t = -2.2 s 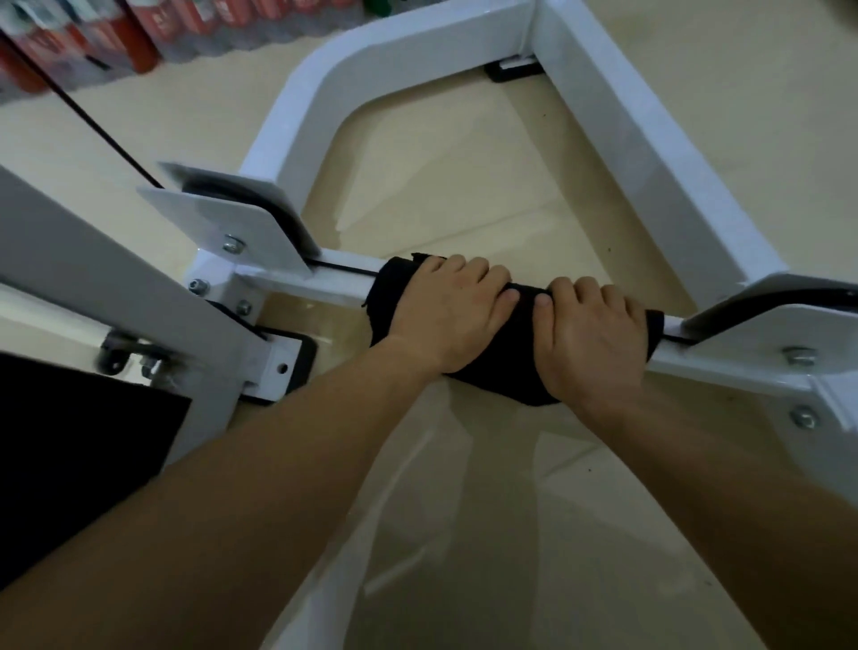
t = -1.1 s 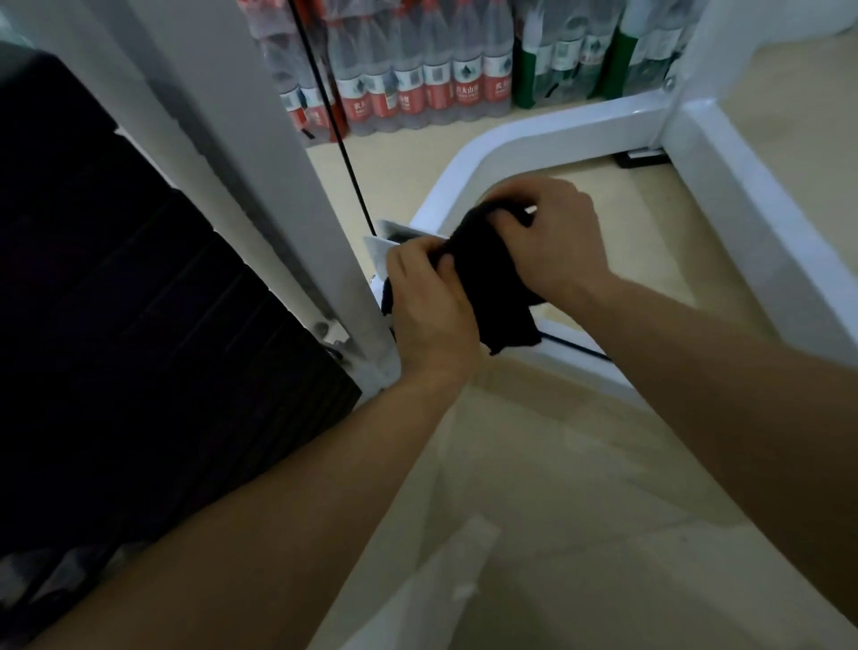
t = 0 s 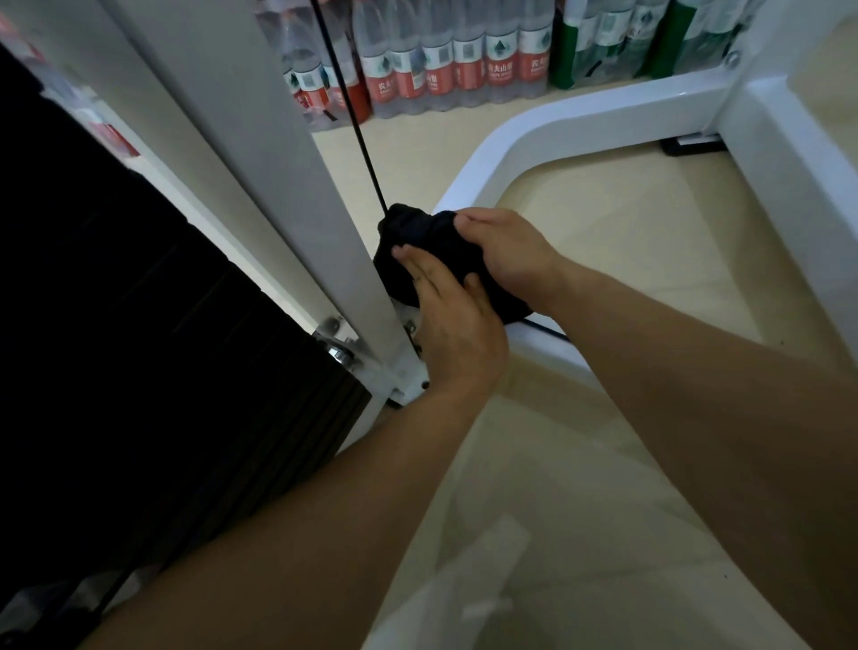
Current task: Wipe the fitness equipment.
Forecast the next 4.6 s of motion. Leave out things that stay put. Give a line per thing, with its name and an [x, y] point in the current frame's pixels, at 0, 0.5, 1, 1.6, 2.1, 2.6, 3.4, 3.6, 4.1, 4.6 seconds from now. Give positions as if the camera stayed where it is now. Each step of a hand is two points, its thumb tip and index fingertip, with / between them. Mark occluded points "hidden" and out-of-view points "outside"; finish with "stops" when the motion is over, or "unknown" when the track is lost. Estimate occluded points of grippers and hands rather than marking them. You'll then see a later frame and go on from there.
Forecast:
black cleaning cloth: [445, 255] [462, 261] [621, 369] outside outside outside outside outside outside outside
left hand: [463, 269]/[404, 244] [503, 296]/[444, 249] [566, 320]/[573, 307] outside outside outside outside outside outside outside
right hand: [461, 220]/[459, 249] [482, 225]/[478, 258] [640, 316]/[625, 341] outside outside outside outside outside outside outside

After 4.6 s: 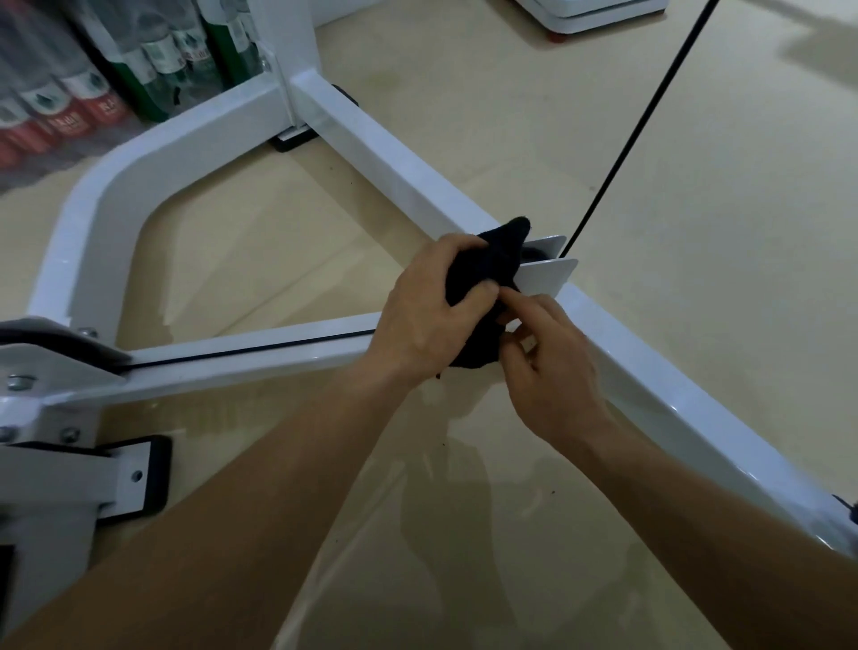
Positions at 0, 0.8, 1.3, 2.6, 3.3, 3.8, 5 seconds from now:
black cleaning cloth: [480, 281] [446, 330] [422, 337] hidden hidden hidden hidden
left hand: [495, 283]/[482, 243] [487, 311]/[453, 277] [440, 316]/[425, 290] unknown
right hand: [511, 334]/[494, 287] [529, 378]/[519, 367] [516, 377]/[506, 368] unknown

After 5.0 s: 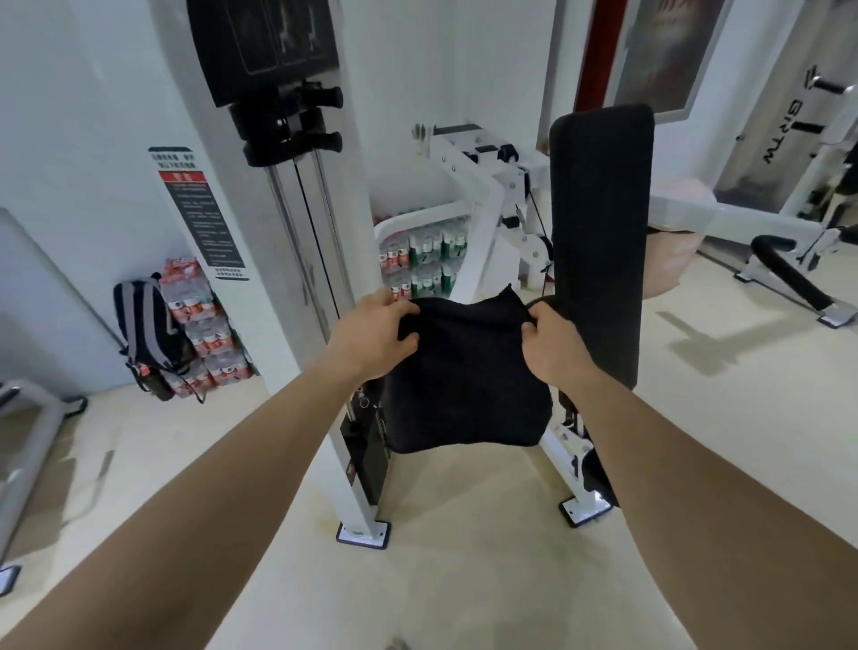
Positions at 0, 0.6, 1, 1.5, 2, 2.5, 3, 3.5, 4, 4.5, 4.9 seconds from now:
black cleaning cloth: [466, 375] [459, 325] [450, 327] [467, 303] [455, 330] [456, 324] [471, 286] [482, 256] [491, 229] [492, 213] [490, 235]
left hand: [419, 332]/[416, 301] [454, 295]/[448, 274] [457, 292]/[456, 293] [471, 258]/[470, 248] [460, 282]/[459, 278] [460, 279]/[460, 274] [475, 241]/[475, 235] [488, 216]/[487, 213] [495, 192]/[493, 199] [485, 179]/[467, 184] [492, 200]/[497, 201]
right hand: [528, 322]/[524, 321] [490, 290]/[504, 274] [465, 295]/[480, 279] [482, 257]/[482, 252] [468, 283]/[477, 279] [470, 278]/[480, 273] [486, 240]/[484, 246] [494, 214]/[492, 223] [499, 190]/[497, 199] [493, 174]/[494, 186] [498, 199]/[498, 203]

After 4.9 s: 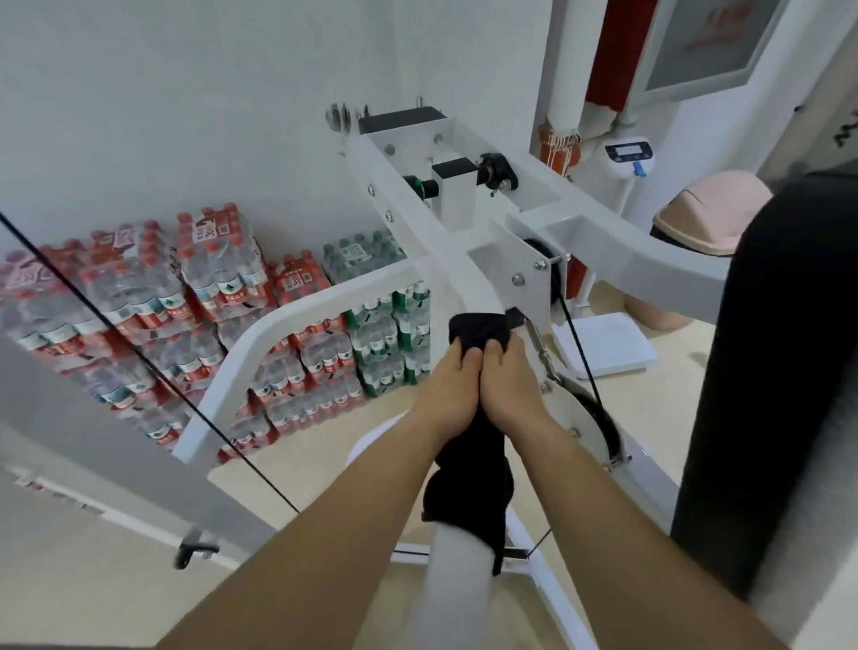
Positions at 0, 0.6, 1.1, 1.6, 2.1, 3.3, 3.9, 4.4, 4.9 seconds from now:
black cleaning cloth: [476, 442] [481, 341] [464, 514] outside outside outside outside outside outside
left hand: [477, 349]/[487, 339] [463, 264]/[422, 269] [472, 407]/[474, 383] outside/[441, 646] outside outside outside outside outside
right hand: [491, 341]/[490, 338] [478, 263]/[470, 280] [491, 405]/[479, 395] outside/[459, 648] outside outside outside unknown

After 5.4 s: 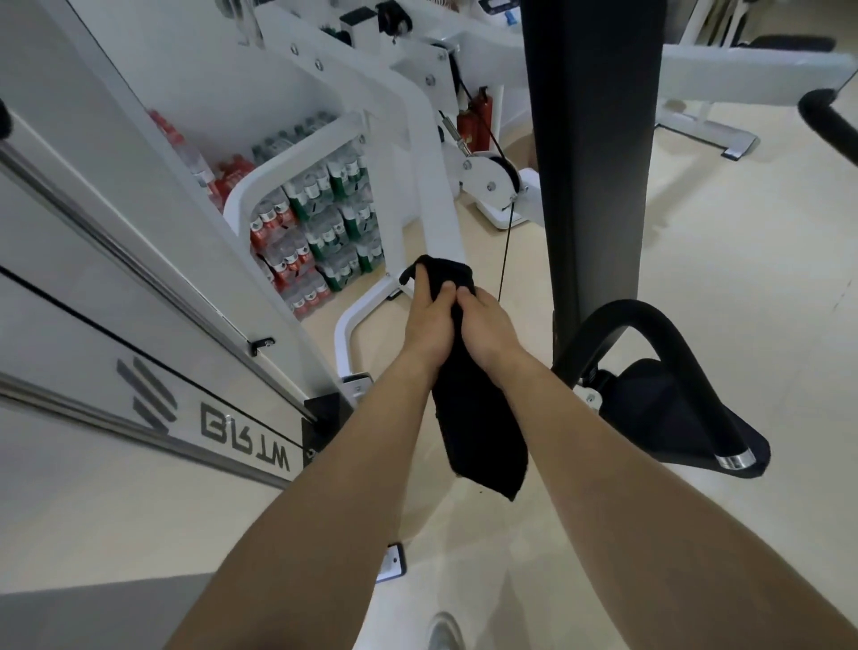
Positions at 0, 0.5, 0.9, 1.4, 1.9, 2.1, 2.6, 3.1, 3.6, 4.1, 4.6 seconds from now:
black cleaning cloth: [463, 382] [478, 489] [691, 586] outside outside outside outside outside [820, 81] [828, 75] [766, 89]
left hand: [448, 284]/[422, 261] [458, 417]/[449, 397] [670, 491]/[674, 468] outside outside outside outside outside [814, 57]/[817, 59] [819, 55]/[811, 64] [734, 52]/[711, 65]
right hand: [462, 288]/[449, 292] [499, 426]/[486, 400] [740, 510]/[706, 502] outside outside outside outside outside [774, 53]/[762, 56] [802, 61]/[778, 68] [738, 51]/[717, 56]

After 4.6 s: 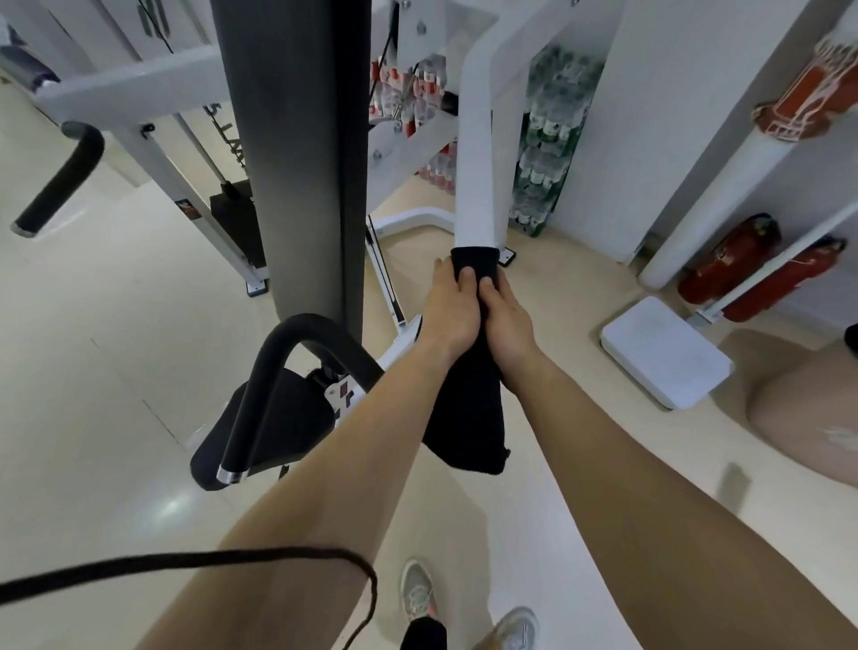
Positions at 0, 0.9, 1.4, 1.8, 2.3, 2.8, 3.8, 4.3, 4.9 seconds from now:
black cleaning cloth: [472, 369] [485, 424] [483, 322] [477, 326] [473, 196] [475, 220] [493, 94] [495, 107] [507, 63]
left hand: [466, 268]/[468, 260] [470, 331]/[463, 344] [469, 232]/[466, 245] [461, 241]/[455, 242] [462, 110]/[463, 140] [463, 146]/[463, 165] [502, 21]/[491, 51] [476, 44]/[471, 59] [478, 7]/[476, 26]
right hand: [482, 282]/[478, 261] [486, 345]/[488, 318] [483, 239]/[487, 229] [485, 251]/[488, 239] [481, 118]/[483, 127] [478, 144]/[484, 138] [517, 27]/[538, 50] [505, 52]/[523, 33] [486, 3]/outside

